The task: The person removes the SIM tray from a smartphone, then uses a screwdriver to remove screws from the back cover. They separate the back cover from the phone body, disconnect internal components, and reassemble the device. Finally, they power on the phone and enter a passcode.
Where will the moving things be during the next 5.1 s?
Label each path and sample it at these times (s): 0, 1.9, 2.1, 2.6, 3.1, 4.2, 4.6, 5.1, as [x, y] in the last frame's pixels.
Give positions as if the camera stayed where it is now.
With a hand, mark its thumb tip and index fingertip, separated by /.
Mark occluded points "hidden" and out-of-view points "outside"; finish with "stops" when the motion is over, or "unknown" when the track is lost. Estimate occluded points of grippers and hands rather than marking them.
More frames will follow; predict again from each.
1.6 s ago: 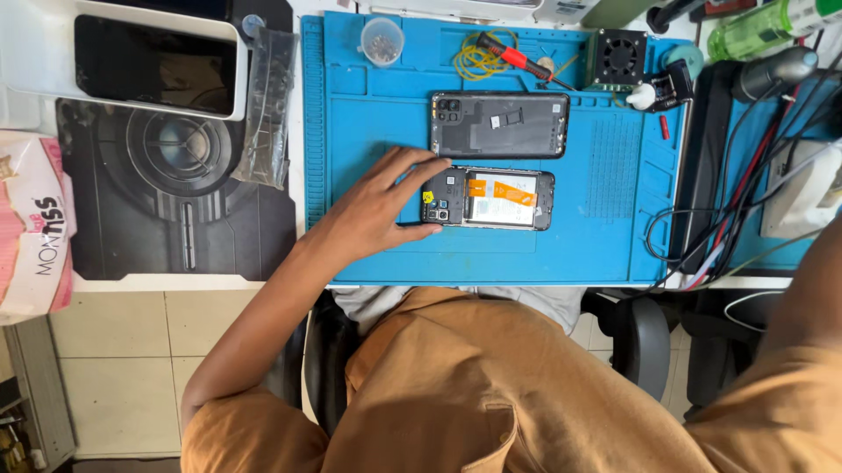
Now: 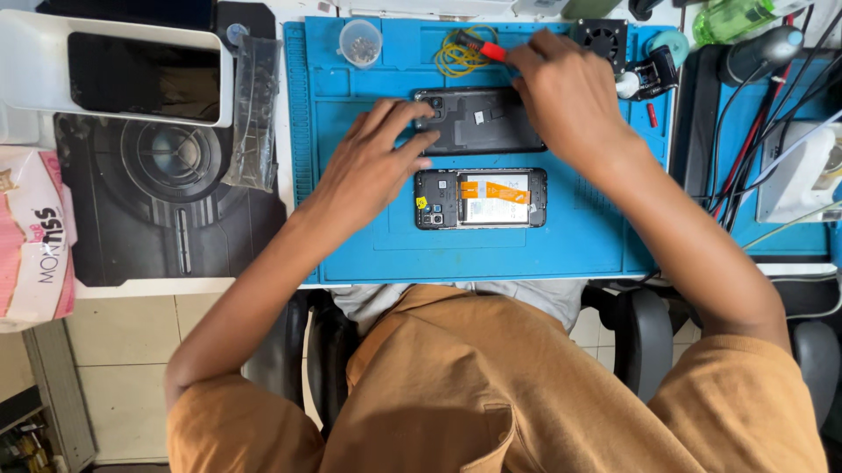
silver precision screwdriver with red cap: hidden hidden [507, 118] [492, 148] [493, 151] [480, 171] hidden hidden
left hand: [431, 178]/[434, 141] [430, 236]/[443, 160] [431, 239]/[442, 153] [437, 242]/[446, 151] [438, 243]/[448, 156] [441, 240]/[457, 182] [440, 236]/[454, 181] [434, 236]/[451, 178]

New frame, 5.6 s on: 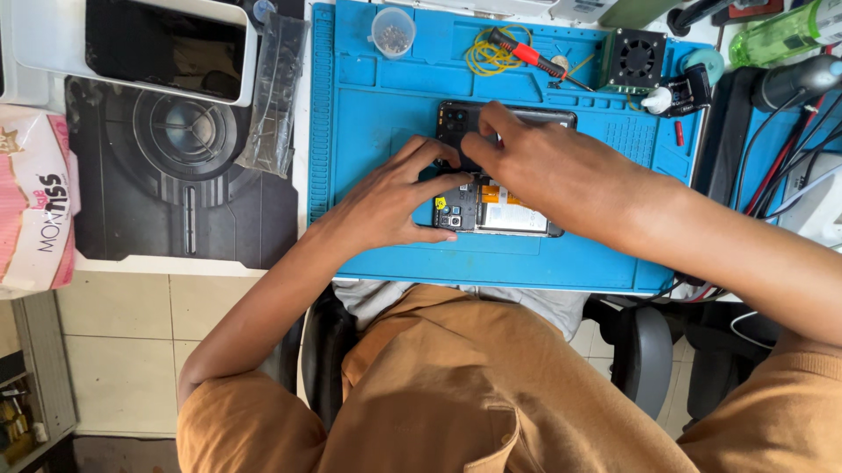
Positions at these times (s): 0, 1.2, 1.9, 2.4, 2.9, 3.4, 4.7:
left hand: [447, 240]/[468, 183] [456, 235]/[471, 179] [458, 187]/[468, 172] [460, 188]/[469, 172] [463, 189]/[471, 177] [461, 186]/[465, 170] [443, 235]/[443, 167]
right hand: [515, 177]/[495, 137] [504, 173]/[512, 140] [539, 177]/[492, 144] [527, 176]/[500, 152] [526, 174]/[498, 152] [501, 178]/[510, 153] [496, 185]/[507, 163]

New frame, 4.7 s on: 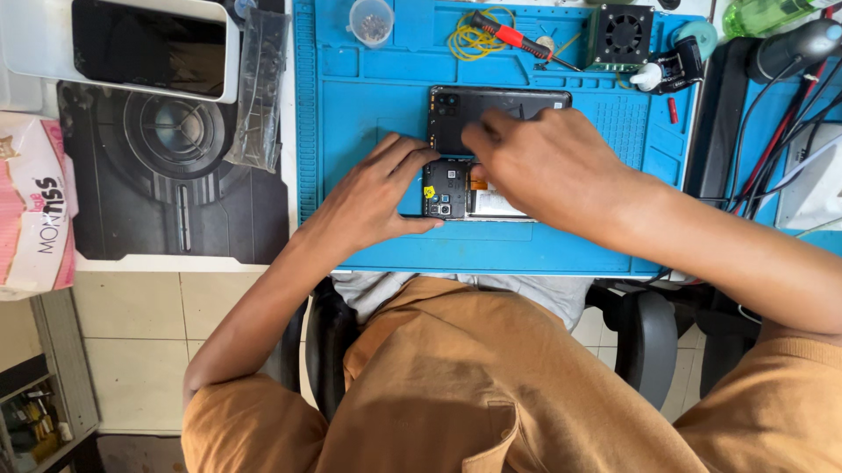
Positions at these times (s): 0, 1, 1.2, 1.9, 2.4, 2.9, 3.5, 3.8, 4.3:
opened smartphone body: [484, 194] [503, 180] [503, 179] [500, 141] [512, 189] [518, 218] [520, 179] [535, 178] [525, 178]
silver precision screwdriver with red cap: hidden [523, 119] [533, 119] [578, 111] [601, 100] [583, 85] [642, 112] [666, 129] [645, 133]
left hand: [436, 226]/[432, 157] [461, 203]/[453, 144] [468, 183]/[463, 138] [527, 205]/[471, 72] [521, 227]/[510, 83] [521, 255]/[540, 142] [482, 212]/[508, 175] [485, 203]/[502, 174] [476, 197]/[494, 170]
right hand: [484, 172]/[494, 148] [514, 221]/[504, 133] [514, 221]/[511, 131] [492, 209]/[552, 110] [539, 248]/[578, 116] [576, 169]/[571, 127] [611, 174]/[610, 163] [619, 187]/[626, 178] [604, 188]/[613, 182]

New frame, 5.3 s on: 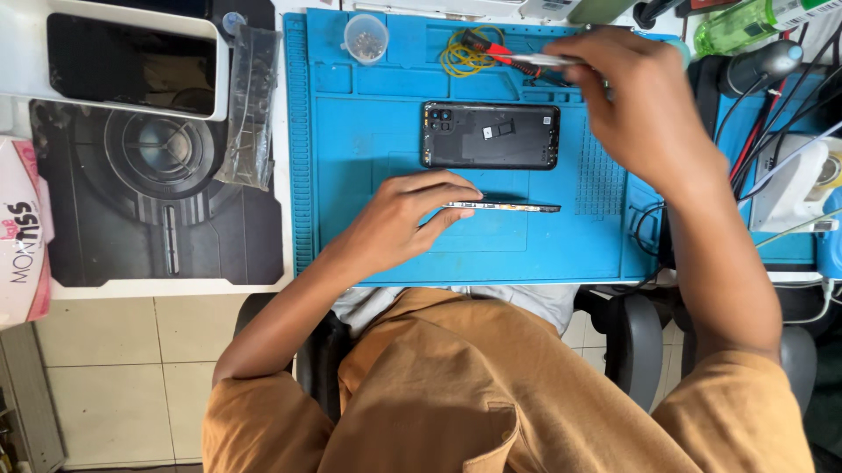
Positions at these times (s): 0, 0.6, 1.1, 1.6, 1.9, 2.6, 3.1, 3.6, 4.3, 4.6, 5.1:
silver precision screwdriver with red cap: [542, 59] [487, 46] stops
left hand: [468, 213]/[474, 198] [472, 203]/[472, 189] [481, 201]/[481, 184] [486, 197]/[478, 194] [485, 197]/[476, 198] [483, 199]/[478, 195] [482, 199]/[477, 195] [471, 207]/[484, 199] [469, 213]/[481, 200] stops
right hand: [575, 68]/[559, 46] [511, 60]/[498, 33] [526, 207]/[525, 181] [508, 205]/[513, 190] [506, 206]/[511, 192] [505, 205]/[520, 196] [504, 206]/[519, 198] [504, 205]/[522, 199] [505, 209]/[515, 200] [501, 211]/[503, 199] [499, 214]/[494, 197]

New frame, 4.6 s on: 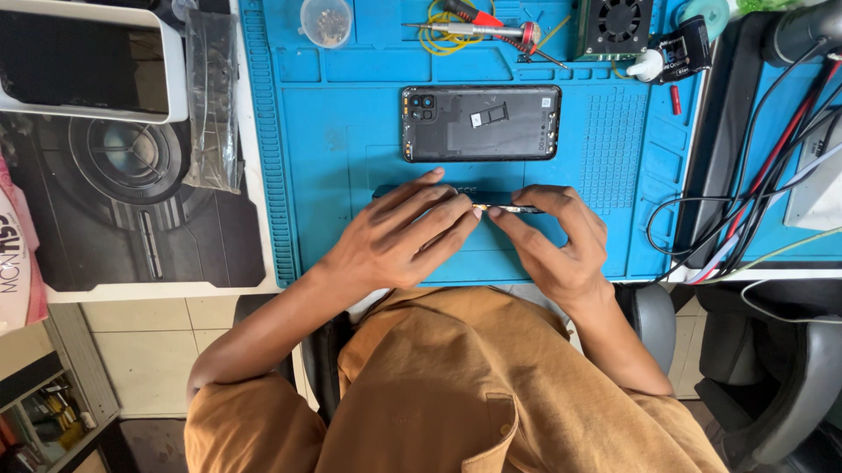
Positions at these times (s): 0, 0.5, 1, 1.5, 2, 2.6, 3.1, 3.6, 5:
right hand: [499, 217]/[498, 209] [496, 223]/[486, 210] [493, 219]/[485, 209] [493, 225]/[484, 214] stops

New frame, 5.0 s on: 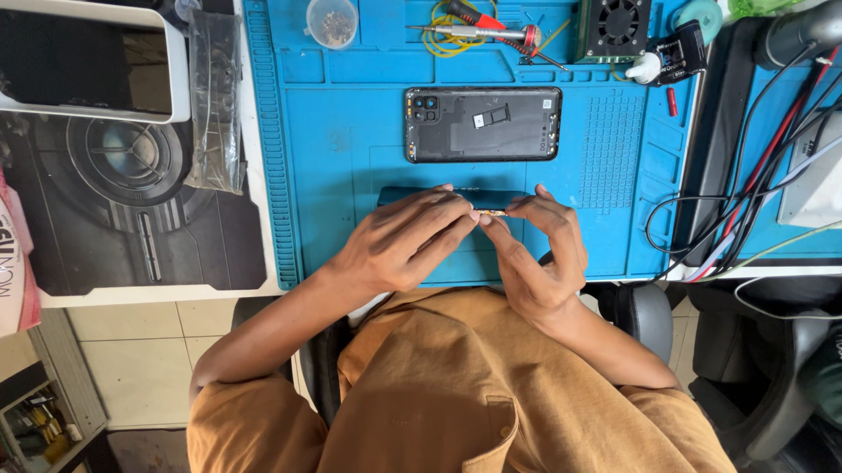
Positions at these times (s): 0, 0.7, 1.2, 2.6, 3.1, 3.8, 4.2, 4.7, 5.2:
opened smartphone body: [479, 210] [479, 210] [478, 211] [480, 212] [479, 210] [490, 228] [468, 196] [462, 198] [458, 193]
left hand: [457, 226]/[468, 210] [456, 226]/[469, 210] [456, 227]/[467, 211] [457, 227]/[468, 213] [457, 225]/[469, 211] [480, 272]/[495, 193] [495, 242]/[472, 159] [496, 240]/[467, 152] [495, 229]/[468, 151]
right hand: [486, 221]/[484, 214] [487, 224]/[487, 217] [489, 222]/[490, 214] [506, 230]/[492, 216] [504, 233]/[487, 214] [519, 238]/[516, 232] [523, 219]/[518, 198] [511, 216]/[509, 197] [505, 206]/[503, 192]

